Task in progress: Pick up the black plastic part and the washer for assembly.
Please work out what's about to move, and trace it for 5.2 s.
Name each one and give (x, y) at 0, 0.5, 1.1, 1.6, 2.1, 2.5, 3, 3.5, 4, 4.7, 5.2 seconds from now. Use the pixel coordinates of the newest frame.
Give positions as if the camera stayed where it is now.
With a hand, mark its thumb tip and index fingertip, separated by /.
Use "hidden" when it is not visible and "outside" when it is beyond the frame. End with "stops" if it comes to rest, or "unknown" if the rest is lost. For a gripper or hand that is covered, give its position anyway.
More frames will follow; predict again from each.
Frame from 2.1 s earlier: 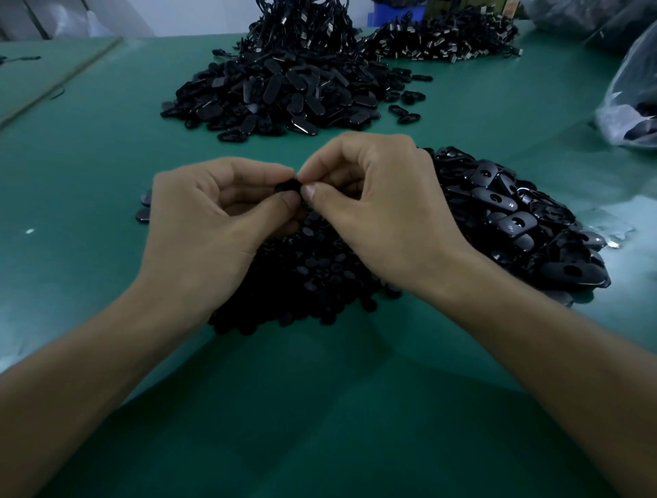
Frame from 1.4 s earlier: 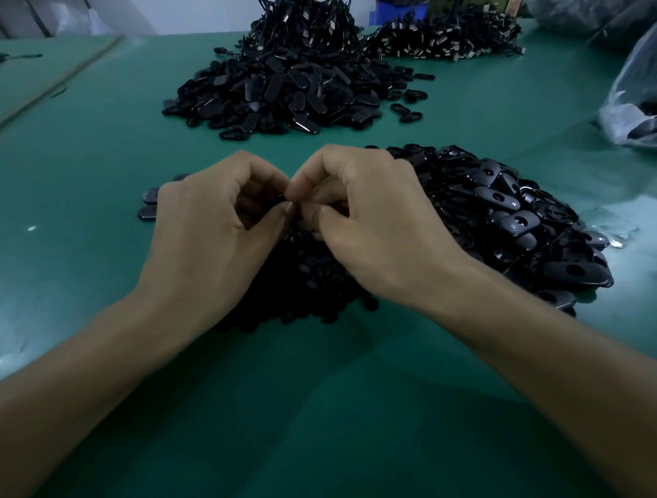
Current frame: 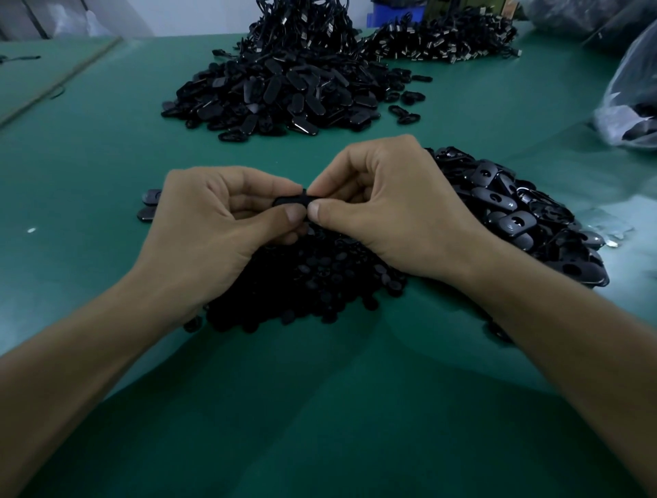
black oblong plastic part: (294, 202) (280, 189) (192, 182) hidden hidden hidden hidden hidden hidden hidden hidden
black oblong plastic part: hidden hidden (387, 197) (355, 170) (297, 202) (302, 192) (279, 185) (278, 188) stops
small black round washer: hidden hidden hidden hidden hidden hidden hidden hidden hidden (309, 246) (311, 203)
left hand: (306, 213)/(304, 195) (280, 194)/(278, 179) (202, 176)/(196, 169) (270, 174)/(273, 183) (283, 179)/(292, 178) (289, 193)/(289, 184) (268, 182)/(265, 174) stops
right hand: (311, 208)/(314, 203) (324, 181)/(310, 169) (394, 189)/(388, 184) (329, 183)/(343, 176) (288, 223)/(290, 196) (313, 184)/(310, 174) (310, 232)/(309, 231) (310, 235)/(307, 225) (319, 188)/(309, 197) (311, 238)/(306, 245) (320, 200)/(301, 193)

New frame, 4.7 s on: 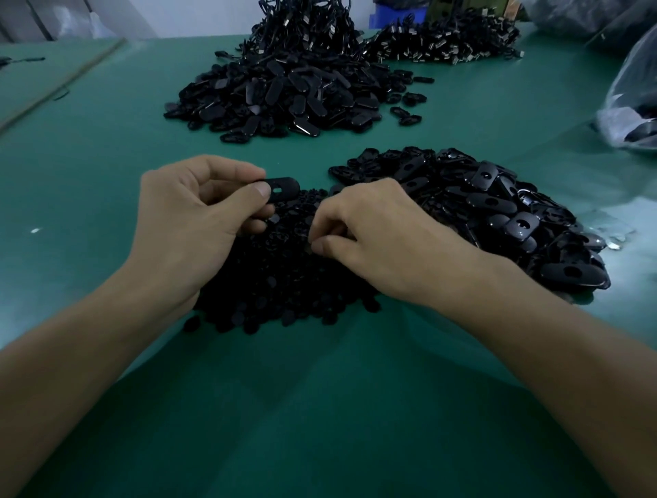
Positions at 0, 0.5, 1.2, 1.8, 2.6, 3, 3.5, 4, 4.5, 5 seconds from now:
black oblong plastic part: (275, 189) (276, 190) (293, 197) (304, 194) (288, 200) (295, 196) (298, 201) (284, 196) (217, 189) (204, 189)
black oblong plastic part: hidden hidden hidden hidden hidden hidden hidden hidden (389, 198) (342, 173)
small black round washer: (310, 247) (312, 204) (303, 196) hidden hidden hidden hidden hidden hidden hidden
left hand: (266, 186)/(263, 181) (267, 185)/(264, 180) (301, 199)/(300, 185) (300, 199)/(300, 184) (301, 199)/(298, 188) (300, 203)/(287, 177) (307, 212)/(301, 193) (284, 199)/(280, 183) (220, 189)/(215, 170) (218, 183)/(215, 165)
right hand: (312, 239)/(306, 246) (321, 201)/(302, 194) (314, 194)/(302, 192) (320, 193)/(321, 178) (312, 208)/(302, 208) (310, 203)/(300, 186) (311, 204)/(312, 199) (322, 182)/(305, 173) (388, 193)/(380, 188) (336, 170)/(341, 181)

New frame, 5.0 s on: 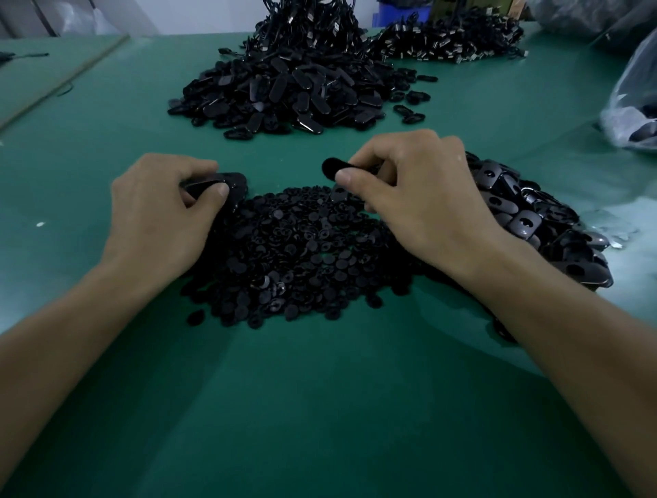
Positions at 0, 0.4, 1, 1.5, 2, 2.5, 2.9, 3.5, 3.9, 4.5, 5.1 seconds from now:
black oblong plastic part: (346, 169) (312, 184) (298, 179) (291, 165) (281, 161) (284, 174) (288, 189) (297, 193) (302, 193) (305, 186) (295, 196)
small black round washer: hidden hidden hidden hidden hidden hidden (309, 235) (309, 195) (310, 189) hidden hidden
left hand: (222, 178)/(219, 160) (298, 168)/(310, 175) (287, 175)/(286, 162) (308, 186)/(306, 186) (274, 167)/(285, 147) (276, 174)/(287, 155) (283, 185)/(283, 168) (293, 192)/(292, 170) (303, 198)/(306, 181) (304, 194)/(307, 173) (303, 207)/(319, 179)
right hand: (340, 166)/(345, 178) (303, 194)/(296, 169) (311, 182)/(315, 177) (307, 181)/(307, 180) (304, 240)/(305, 236) (301, 221)/(304, 229) (316, 221)/(330, 230) (322, 191)/(309, 192) (315, 195)/(306, 182) (316, 187)/(318, 182) (313, 197)/(312, 198)

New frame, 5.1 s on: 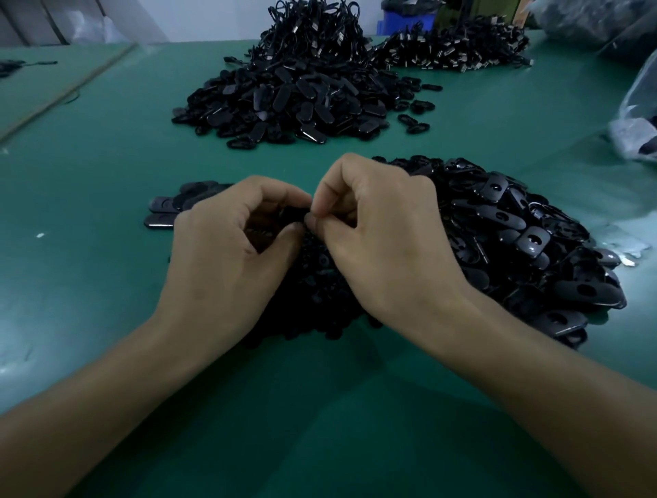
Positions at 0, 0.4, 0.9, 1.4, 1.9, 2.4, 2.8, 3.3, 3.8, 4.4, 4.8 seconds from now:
black oblong plastic part: (296, 215) (288, 214) (296, 205) (292, 209) (291, 210) (289, 211) (215, 175) (204, 196) (195, 198) stops
black oblong plastic part: hidden hidden hidden hidden hidden hidden (342, 203) (342, 203) (342, 214) (341, 218) (321, 199)
left hand: (304, 223)/(321, 196) (302, 220)/(305, 201) (306, 220)/(302, 193) (303, 223)/(303, 195) (310, 222)/(300, 204) (304, 226)/(300, 203) (219, 180)/(219, 155) (223, 191)/(218, 173) (325, 232)/(332, 225) (322, 239)/(329, 232) (319, 221)/(316, 199)
right hand: (314, 213)/(314, 215) (306, 219)/(292, 211) (310, 219)/(303, 206) (307, 223)/(303, 211) (308, 222)/(305, 209) (310, 218)/(303, 209) (382, 197)/(382, 183) (366, 194)/(345, 169) (342, 205)/(347, 213) (352, 212)/(323, 208) (330, 198)/(301, 180)

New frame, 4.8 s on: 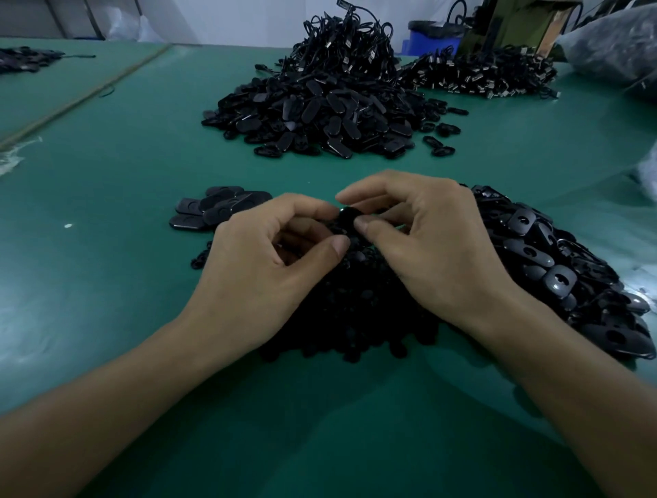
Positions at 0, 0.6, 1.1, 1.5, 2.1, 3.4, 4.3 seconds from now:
black oblong plastic part: (350, 218) (332, 224) (331, 217) (319, 196) (311, 193) (308, 210) (324, 224)
left hand: (348, 241)/(347, 218) (324, 224)/(326, 223) (331, 220)/(327, 199) (325, 208)/(325, 202) (300, 195)/(314, 159) (300, 206)/(309, 186) (325, 225)/(334, 208)
right hand: (358, 218)/(332, 198) (335, 232)/(332, 223) (347, 219)/(347, 210) (342, 229)/(332, 221) (339, 261)/(328, 257) (334, 231)/(331, 238) (339, 228)/(323, 216)

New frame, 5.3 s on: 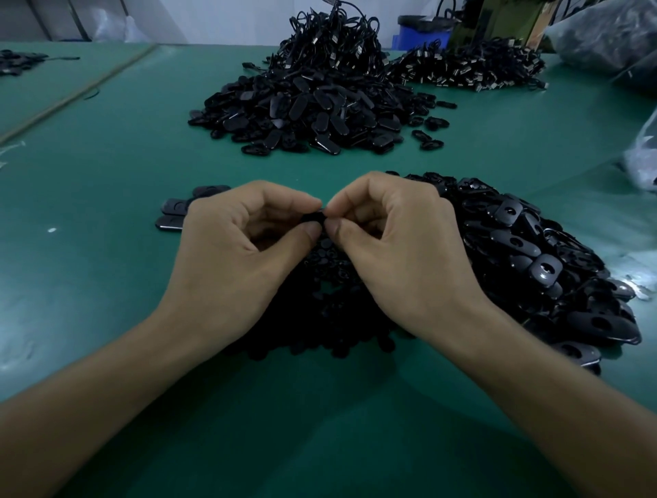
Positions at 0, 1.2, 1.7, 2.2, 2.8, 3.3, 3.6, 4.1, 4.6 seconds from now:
black oblong plastic part: (313, 219) (309, 219) (312, 228) (261, 190) (225, 202) hidden hidden hidden hidden
black oblong plastic part: hidden hidden hidden hidden (367, 233) (335, 210) (317, 221) (304, 218) (303, 218)
small black round washer: hidden hidden hidden hidden hidden hidden hidden (337, 250) (329, 217)
left hand: (319, 226)/(323, 203) (321, 229)/(320, 202) (324, 239)/(320, 221) (264, 196)/(264, 176) (231, 199)/(235, 185) (308, 200)/(310, 211) (301, 211)/(307, 205) (295, 214)/(301, 198) (292, 213)/(297, 202)
right hand: (325, 221)/(323, 217) (325, 225)/(324, 214) (327, 234)/(327, 231) (375, 213)/(353, 187) (372, 232)/(360, 201) (356, 206)/(344, 191) (335, 235)/(322, 189) (339, 241)/(334, 249) (336, 221)/(321, 210)

